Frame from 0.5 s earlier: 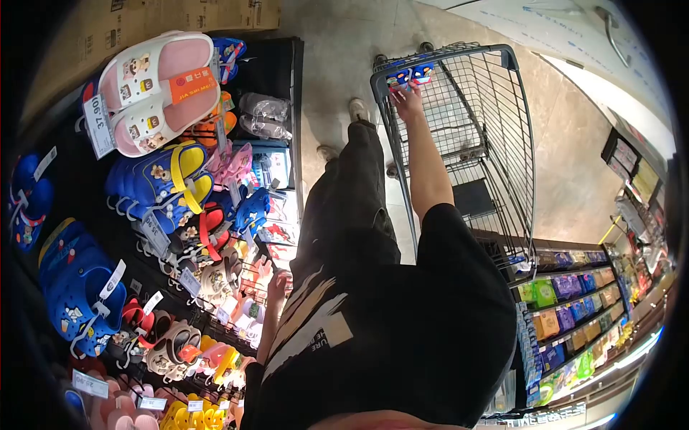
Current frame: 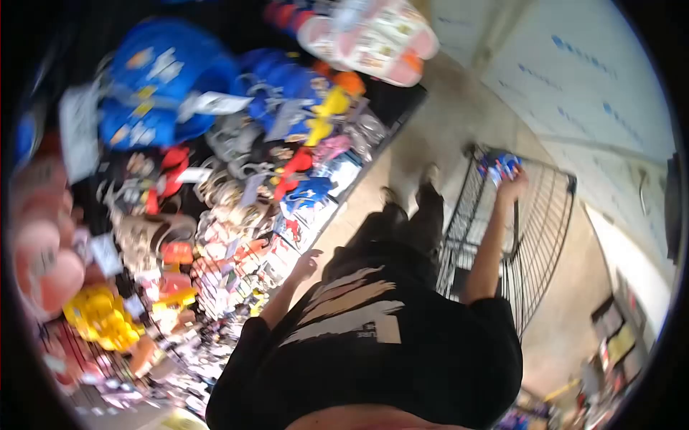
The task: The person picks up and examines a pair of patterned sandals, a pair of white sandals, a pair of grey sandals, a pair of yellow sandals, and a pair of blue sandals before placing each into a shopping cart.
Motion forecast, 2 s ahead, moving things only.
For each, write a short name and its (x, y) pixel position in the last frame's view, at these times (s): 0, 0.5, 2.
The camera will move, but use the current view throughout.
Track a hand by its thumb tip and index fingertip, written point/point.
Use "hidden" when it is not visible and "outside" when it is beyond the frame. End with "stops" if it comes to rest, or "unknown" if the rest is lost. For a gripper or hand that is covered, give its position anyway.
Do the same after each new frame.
blue clogs with astronaut charms: (167, 86) (167, 86) (533, 188)
left hand: (312, 265)/(319, 254) (326, 276)/(326, 264) (319, 261)/(321, 255)
right hand: (509, 172)/(514, 164) (252, 147)/(244, 106) (544, 227)/(537, 207)

